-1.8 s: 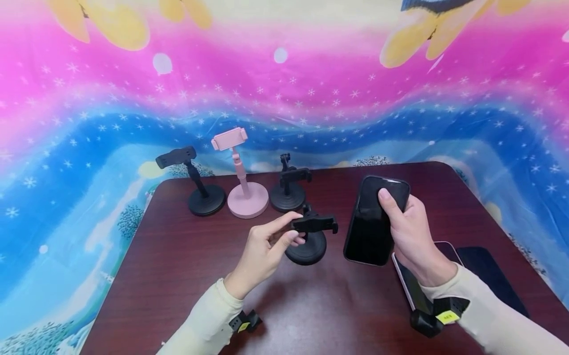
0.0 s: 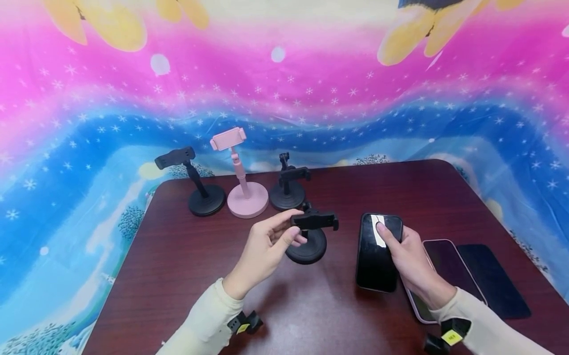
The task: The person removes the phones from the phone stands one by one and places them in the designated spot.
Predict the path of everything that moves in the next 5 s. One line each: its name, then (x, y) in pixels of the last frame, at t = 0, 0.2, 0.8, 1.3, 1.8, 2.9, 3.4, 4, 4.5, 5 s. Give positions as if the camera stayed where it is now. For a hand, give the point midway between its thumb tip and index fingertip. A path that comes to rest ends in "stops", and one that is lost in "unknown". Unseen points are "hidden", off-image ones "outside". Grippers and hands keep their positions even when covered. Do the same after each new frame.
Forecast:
black smartphone: (380, 252) (381, 254) (381, 258) (385, 259) (391, 258) (391, 260) (392, 262) (392, 265) stops
black phone stand with round base: (309, 235) (309, 234) (309, 234) (312, 229) (322, 218) (336, 198) (338, 189) (336, 182) stops
left hand: (305, 220) (307, 220) (306, 222) (306, 213) (316, 200) (337, 174) (344, 165) (342, 159) stops
right hand: (377, 227) (378, 230) (379, 232) (383, 235) (389, 238) (389, 239) (389, 239) (387, 243) stops

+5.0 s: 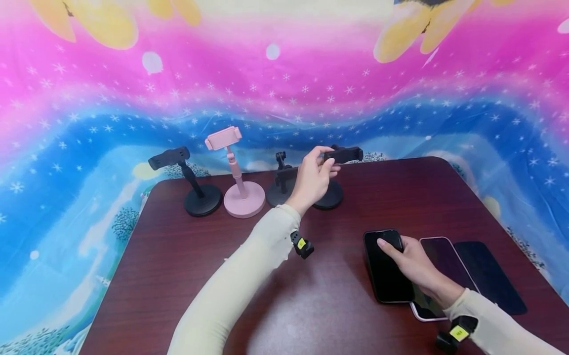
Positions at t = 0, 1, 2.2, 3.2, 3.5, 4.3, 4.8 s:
black smartphone: (388, 266) (387, 274) (386, 278) (385, 277) (385, 278) (386, 283) (386, 283)
right hand: (382, 246) (377, 250) (376, 253) (377, 256) (378, 258) (386, 263) (383, 264)

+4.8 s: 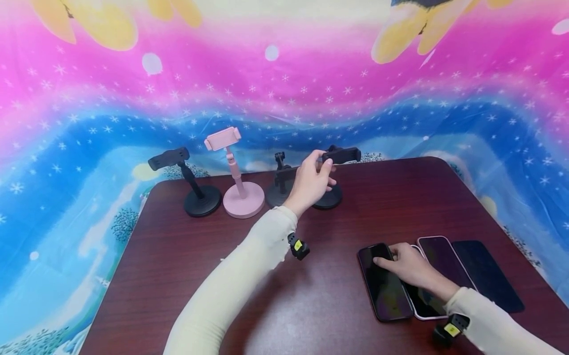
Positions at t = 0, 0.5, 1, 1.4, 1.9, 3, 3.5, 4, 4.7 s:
right hand: (382, 263) (389, 263) (390, 268) (390, 270) (392, 270) (392, 271) (391, 271) (392, 272) (378, 256)

